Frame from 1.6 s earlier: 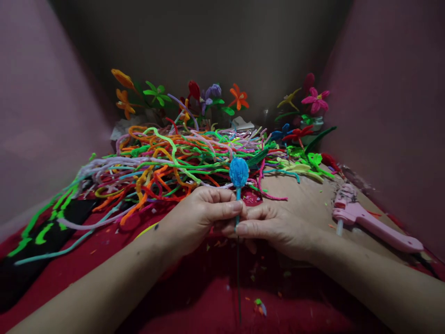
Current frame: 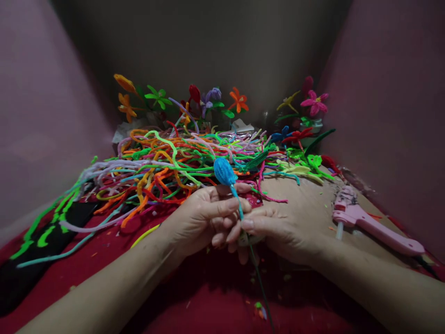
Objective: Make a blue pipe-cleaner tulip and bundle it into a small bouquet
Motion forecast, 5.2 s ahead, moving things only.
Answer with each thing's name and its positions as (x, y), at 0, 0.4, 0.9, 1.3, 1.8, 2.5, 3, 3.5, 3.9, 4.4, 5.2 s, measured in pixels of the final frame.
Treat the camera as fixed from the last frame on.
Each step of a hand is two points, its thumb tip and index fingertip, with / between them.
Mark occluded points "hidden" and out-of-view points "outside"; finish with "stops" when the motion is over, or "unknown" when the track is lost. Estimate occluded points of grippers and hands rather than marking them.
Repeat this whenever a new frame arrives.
left hand: (244, 205)/(251, 197) (244, 206)/(244, 208) (243, 213)/(253, 204) (245, 205)/(240, 210) (244, 207)/(247, 199) (242, 211)/(249, 196) (244, 208)/(247, 207) (245, 217)/(247, 205) (244, 209)/(243, 209) (242, 205)/(241, 204) (241, 214)/(249, 207)
right hand: (240, 226)/(226, 246) (242, 210)/(225, 240) (240, 229)/(220, 248) (237, 221)/(227, 244) (237, 225)/(225, 250) (235, 236)/(225, 253) (232, 241)/(220, 251) (232, 232)/(230, 250) (237, 231)/(232, 245) (240, 219)/(239, 241) (236, 234)/(228, 247)

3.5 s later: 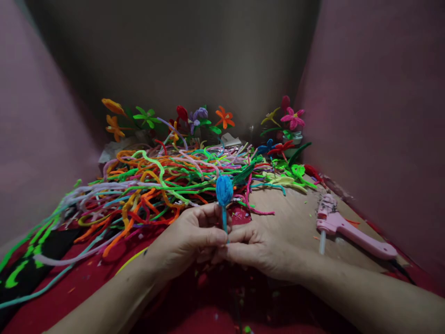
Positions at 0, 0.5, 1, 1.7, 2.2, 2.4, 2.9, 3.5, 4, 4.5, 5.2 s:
blue pipe-cleaner tulip: (224, 210) (218, 209) (214, 207) (212, 213) (223, 203) (243, 183) (250, 183) (246, 179) (254, 180) (256, 181) (256, 175)
left hand: (229, 238)/(232, 223) (228, 229)/(228, 228) (226, 225)/(225, 224) (224, 235)/(233, 227) (221, 222)/(230, 206) (228, 222)/(226, 220) (238, 237)/(229, 242) (234, 233)/(230, 239) (233, 233)/(232, 242) (233, 229)/(230, 239) (236, 227)/(232, 237)
right hand: (216, 255)/(215, 274) (222, 252)/(218, 268) (224, 240)/(225, 262) (221, 256)/(214, 270) (223, 240)/(220, 253) (232, 215)/(236, 232) (234, 210)/(226, 221) (235, 213)/(223, 213) (237, 219)/(225, 212) (235, 216)/(222, 215) (239, 213)/(226, 207)

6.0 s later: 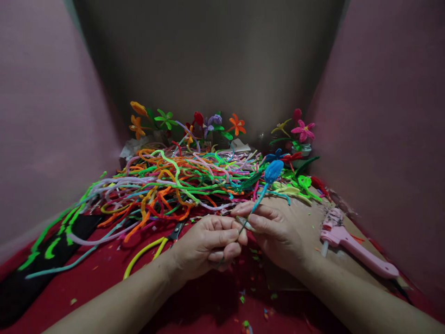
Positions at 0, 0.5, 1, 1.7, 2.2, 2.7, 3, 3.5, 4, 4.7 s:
left hand: (240, 230)/(245, 242) (236, 231)/(240, 239) (242, 234)/(234, 232) (243, 228)/(241, 238) (242, 224)/(244, 234) (241, 230)/(232, 231) (240, 234)/(233, 234) (240, 230)/(239, 240) (242, 230)/(244, 238) (241, 234)/(244, 244)
right hand: (250, 219)/(243, 214) (251, 220)/(244, 212) (247, 213)/(239, 210) (249, 218)/(240, 208) (248, 214)/(237, 211) (249, 207)/(238, 204) (249, 214)/(240, 205) (249, 212)/(240, 201) (256, 210)/(238, 202) (255, 215)/(238, 212)

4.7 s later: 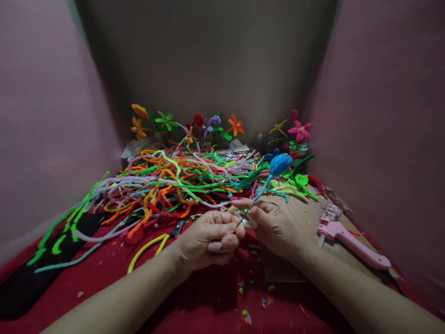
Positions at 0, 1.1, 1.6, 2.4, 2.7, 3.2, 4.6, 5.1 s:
blue pipe-cleaner tulip: (269, 178) (263, 176) (263, 176) (265, 177) (263, 174) (275, 167) (267, 177) (263, 174)
left hand: (239, 228)/(242, 236) (241, 226)/(235, 228) (237, 225)/(241, 234) (239, 224)/(241, 233) (240, 224)/(241, 233) (246, 189)/(244, 190) (248, 207)/(242, 211) (249, 207)/(241, 212)
right hand: (252, 209)/(236, 207) (244, 208)/(238, 203) (244, 216)/(235, 205) (246, 213)/(239, 212) (246, 212)/(243, 212) (256, 197)/(256, 202) (248, 207)/(249, 213) (248, 206)/(246, 218)

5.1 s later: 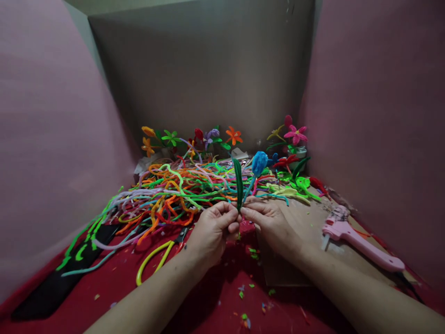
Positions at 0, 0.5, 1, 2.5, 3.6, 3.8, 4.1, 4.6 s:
dark green pipe-cleaner leaf: (239, 183) (242, 186) (243, 185) (251, 186) (263, 186) (264, 187) (268, 193) (267, 188)
left hand: (242, 209)/(235, 215) (242, 211)/(242, 213) (241, 210)/(241, 217) (242, 215)/(238, 223) (243, 216)/(244, 225) (244, 219)/(249, 215) (240, 216)/(242, 225) (241, 220)/(239, 229)
right hand: (242, 210)/(240, 221) (243, 213)/(242, 220) (242, 215)/(244, 219) (242, 212)/(237, 209) (242, 211)/(237, 202) (241, 211)/(235, 207) stops

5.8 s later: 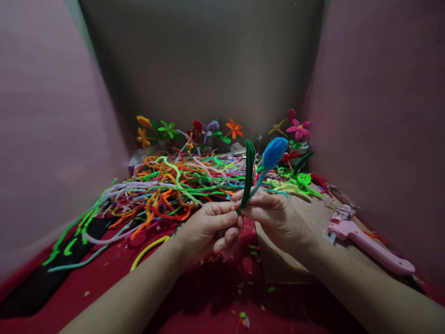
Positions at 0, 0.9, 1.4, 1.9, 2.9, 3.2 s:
blue pipe-cleaner tulip: (266, 171) (261, 164) (254, 166) (260, 168) stops
dark green pipe-cleaner leaf: (249, 172) (261, 177) (262, 176) (268, 179) (263, 178) (251, 174)
left hand: (241, 213)/(240, 227) (244, 212)/(246, 225) (243, 210)/(242, 219) (241, 216)/(240, 225) (241, 207)/(240, 217) (238, 210)/(240, 220)
right hand: (242, 211)/(243, 206) (242, 209)/(240, 201) (241, 209)/(234, 198) (241, 210)/(240, 203) (243, 207)/(235, 206) (241, 209)/(238, 208)

